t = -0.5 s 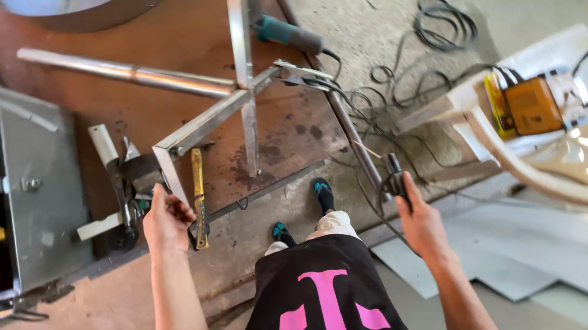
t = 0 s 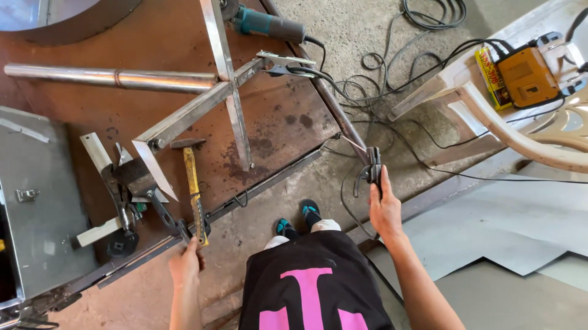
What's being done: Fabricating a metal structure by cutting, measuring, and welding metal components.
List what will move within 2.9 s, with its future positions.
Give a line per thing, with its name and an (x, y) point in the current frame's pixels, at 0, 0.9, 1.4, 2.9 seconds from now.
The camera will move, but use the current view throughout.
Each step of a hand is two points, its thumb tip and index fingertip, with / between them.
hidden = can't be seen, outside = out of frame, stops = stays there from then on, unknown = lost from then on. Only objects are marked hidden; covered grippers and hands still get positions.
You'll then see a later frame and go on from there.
black welding electrode holder with rod: (374, 172) (372, 172) (370, 176) (334, 194)
left hand: (192, 237)/(198, 247) (195, 254)/(199, 265) (196, 252)/(201, 262) (167, 201)/(146, 207)
right hand: (372, 188)/(385, 167) (367, 187)/(382, 169) (365, 190)/(380, 171) (351, 226)/(348, 175)

